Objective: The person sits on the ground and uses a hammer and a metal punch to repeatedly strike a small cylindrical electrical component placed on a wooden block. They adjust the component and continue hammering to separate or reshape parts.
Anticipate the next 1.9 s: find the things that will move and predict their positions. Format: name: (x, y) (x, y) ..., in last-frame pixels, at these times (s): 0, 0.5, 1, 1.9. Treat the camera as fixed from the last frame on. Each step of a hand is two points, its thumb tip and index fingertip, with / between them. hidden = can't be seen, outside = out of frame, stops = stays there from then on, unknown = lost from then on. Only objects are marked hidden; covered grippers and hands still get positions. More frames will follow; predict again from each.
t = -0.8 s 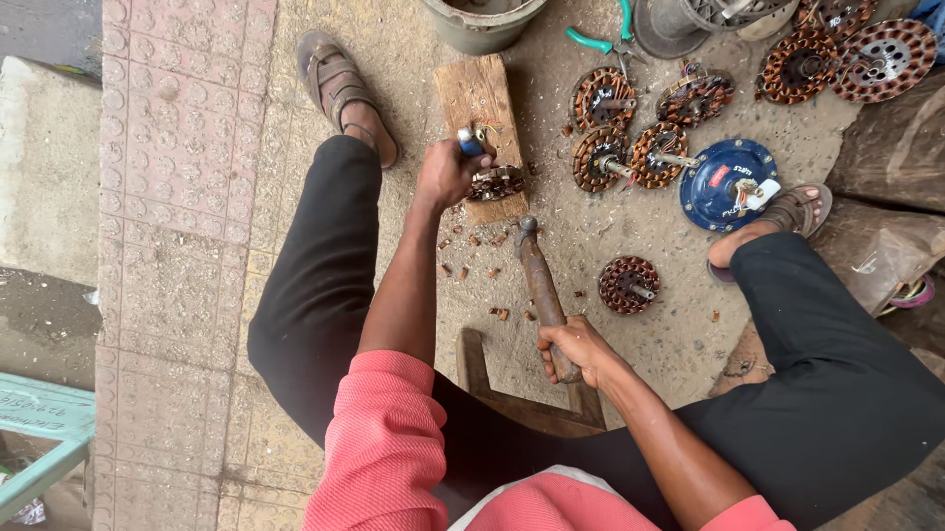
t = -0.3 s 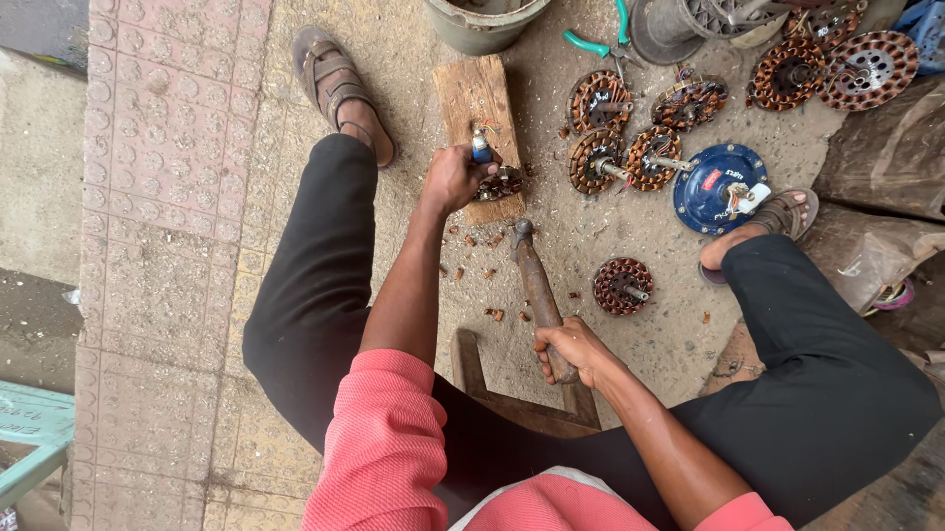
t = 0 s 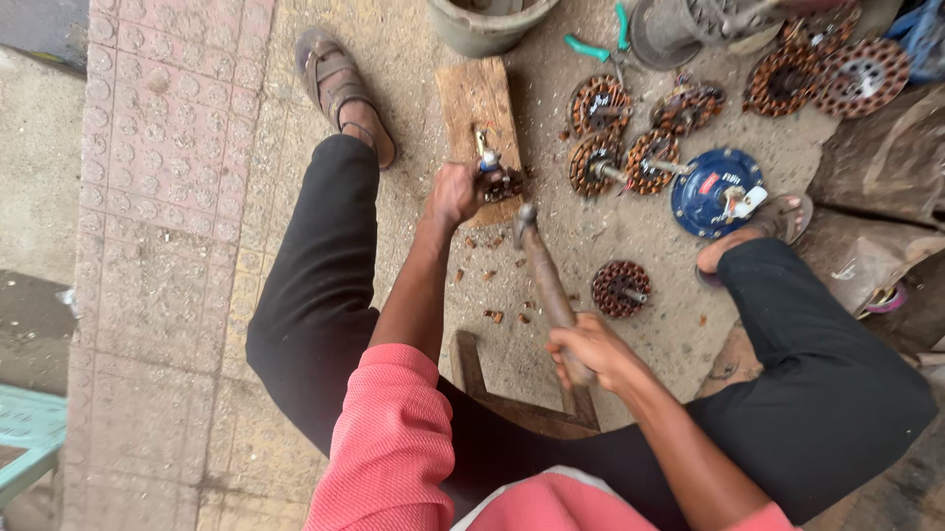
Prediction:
ball-peen hammer: (548, 288) (551, 247) (566, 298) (607, 223)
metal punch with blue grip: (487, 165) (501, 184) stops
left hand: (492, 169)/(492, 175) (487, 186)/(499, 167) stops
right hand: (551, 339)/(554, 337) (555, 328)/(564, 327) (566, 343)/(569, 339) (595, 349)/(604, 346)

